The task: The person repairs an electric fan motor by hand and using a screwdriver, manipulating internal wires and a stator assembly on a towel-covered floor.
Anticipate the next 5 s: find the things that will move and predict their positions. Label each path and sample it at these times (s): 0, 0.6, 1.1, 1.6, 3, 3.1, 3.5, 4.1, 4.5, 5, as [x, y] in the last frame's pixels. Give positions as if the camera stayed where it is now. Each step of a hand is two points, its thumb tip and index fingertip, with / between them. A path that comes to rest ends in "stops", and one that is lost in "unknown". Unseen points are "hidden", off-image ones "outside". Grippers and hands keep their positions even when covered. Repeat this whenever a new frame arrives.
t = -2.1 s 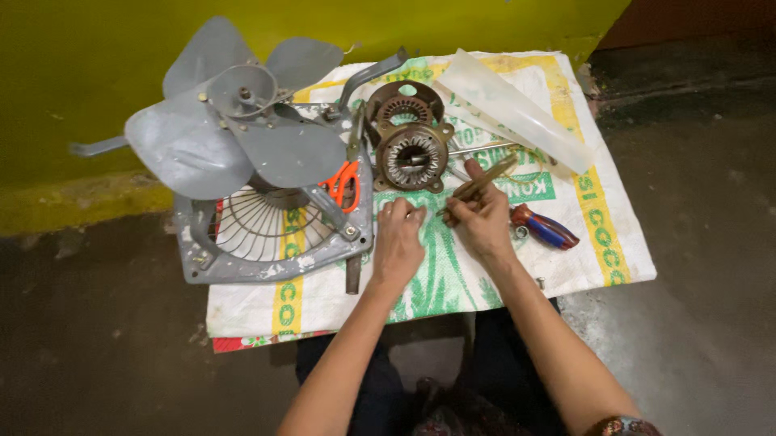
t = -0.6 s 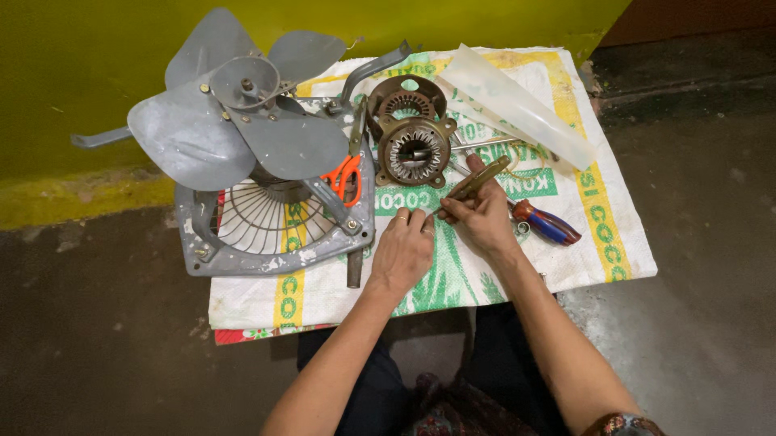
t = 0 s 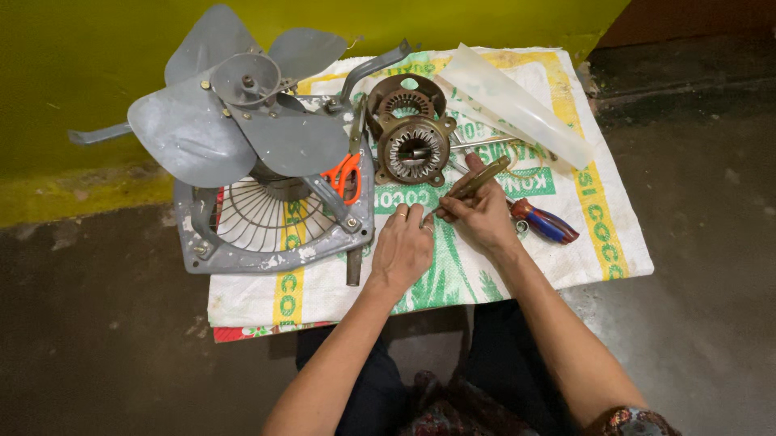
small knife with olive-brown handle: [477, 182] [474, 183] [485, 182] [472, 182] [478, 209] [479, 209] [476, 210] [472, 214] [468, 218] [467, 221]
left hand: [429, 230]/[424, 227] [429, 231]/[425, 228] [428, 232]/[425, 227] [428, 229]/[425, 220] [434, 214]/[430, 198] [434, 213]/[430, 199] [434, 214]/[431, 199] [420, 209]/[430, 201] stops
right hand: [444, 200]/[454, 178] [439, 201]/[447, 181] [445, 193]/[448, 180] [441, 200]/[453, 176] [446, 208]/[449, 208] stops

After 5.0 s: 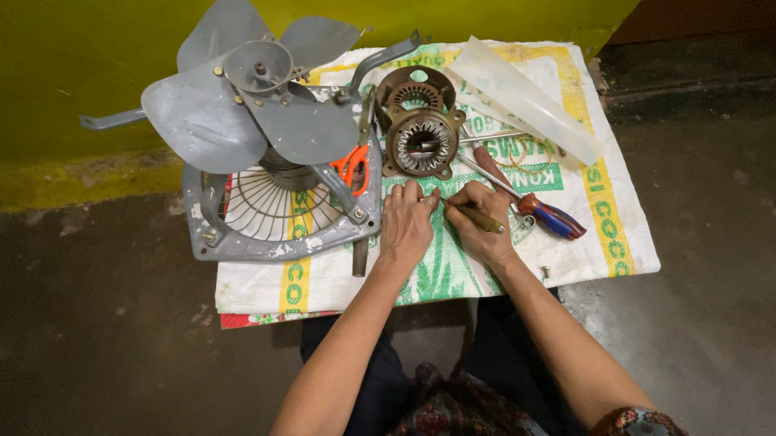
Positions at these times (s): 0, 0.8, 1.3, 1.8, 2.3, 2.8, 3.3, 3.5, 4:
small knife with olive-brown handle: [475, 216] [479, 213] [475, 219] [474, 220] [473, 222] [513, 188] [482, 157] stops
right hand: [449, 207]/[455, 205] [447, 206]/[451, 206] [449, 209]/[453, 207] [449, 212]/[455, 209] [449, 213]/[456, 209] [475, 190]/[473, 194] [453, 213]/[453, 203] [451, 205]/[450, 207] [441, 216]/[440, 199]

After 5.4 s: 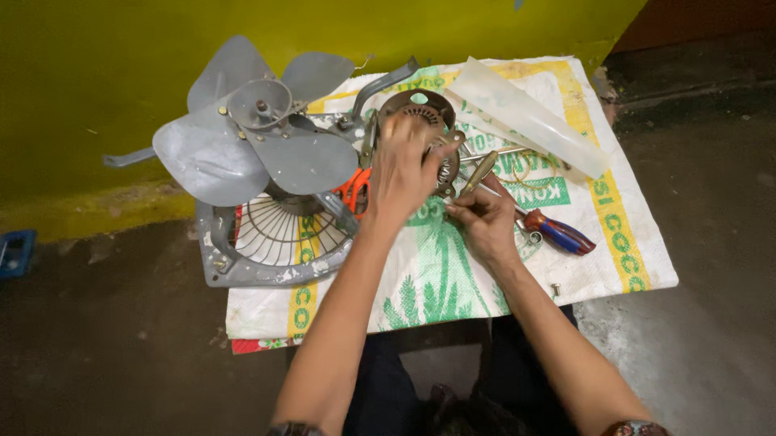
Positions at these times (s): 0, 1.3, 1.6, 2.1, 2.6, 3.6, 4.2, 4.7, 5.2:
motor stator with white slot insulation: [430, 165] [421, 189] stops
left hand: [447, 149]/[437, 138] [459, 165]/[438, 176] [459, 166]/[440, 177] [461, 167]/[434, 179] [463, 167]/[437, 176] [461, 168]/[434, 180] [460, 168]/[442, 175] stops
right hand: [450, 209]/[452, 208] [430, 216]/[434, 213] [431, 214]/[437, 215] [434, 211]/[434, 217] [429, 215]/[432, 214] [431, 213]/[441, 219] stops

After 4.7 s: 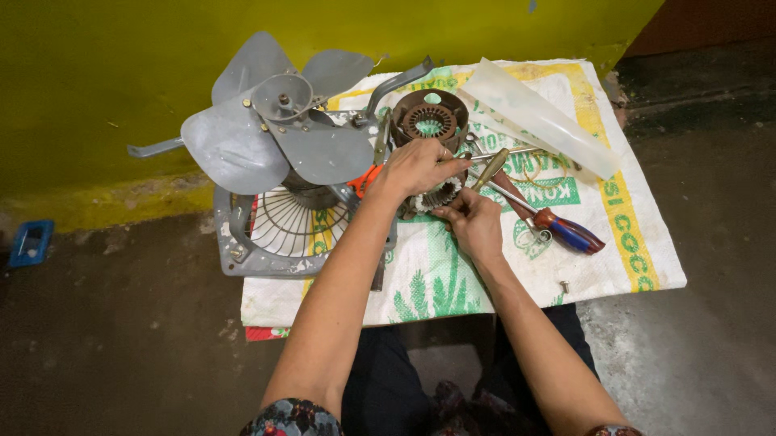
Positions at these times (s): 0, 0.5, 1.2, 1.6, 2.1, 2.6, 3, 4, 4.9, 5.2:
left hand: [469, 166]/[445, 173] [468, 168]/[449, 172] [470, 168]/[447, 171] [468, 168]/[444, 169] [465, 171]/[438, 173] [466, 168]/[437, 173] [464, 170]/[428, 179] [467, 171]/[436, 180] [463, 167]/[424, 183] [465, 169]/[426, 182]
right hand: [443, 206]/[452, 215] [437, 209]/[452, 216] [445, 210]/[456, 206] [439, 214]/[453, 210] [439, 214]/[452, 210] [439, 213]/[452, 209] [442, 211]/[449, 210] [449, 208]/[455, 200] stops

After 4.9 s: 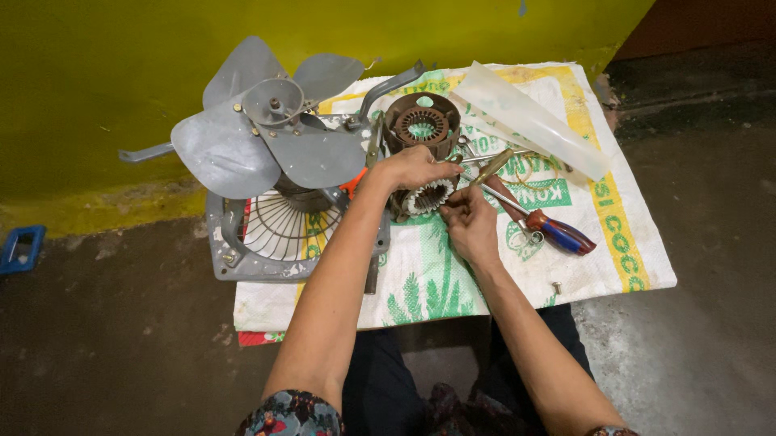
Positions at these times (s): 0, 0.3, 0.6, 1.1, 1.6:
right hand: [451, 211]/[452, 203] [444, 208]/[453, 203] [444, 202]/[453, 205] [442, 204]/[451, 199] [456, 197]/[471, 188]

